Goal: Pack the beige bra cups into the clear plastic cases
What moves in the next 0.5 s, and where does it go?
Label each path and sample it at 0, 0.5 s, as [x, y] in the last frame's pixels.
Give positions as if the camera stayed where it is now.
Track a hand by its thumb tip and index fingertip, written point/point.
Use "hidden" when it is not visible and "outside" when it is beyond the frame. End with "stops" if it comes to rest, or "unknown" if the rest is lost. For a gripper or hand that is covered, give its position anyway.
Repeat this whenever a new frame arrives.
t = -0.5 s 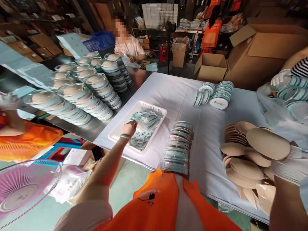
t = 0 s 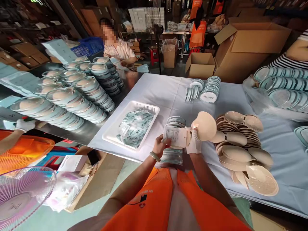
left hand: [172, 138]/[169, 139] [172, 144]/[168, 127]

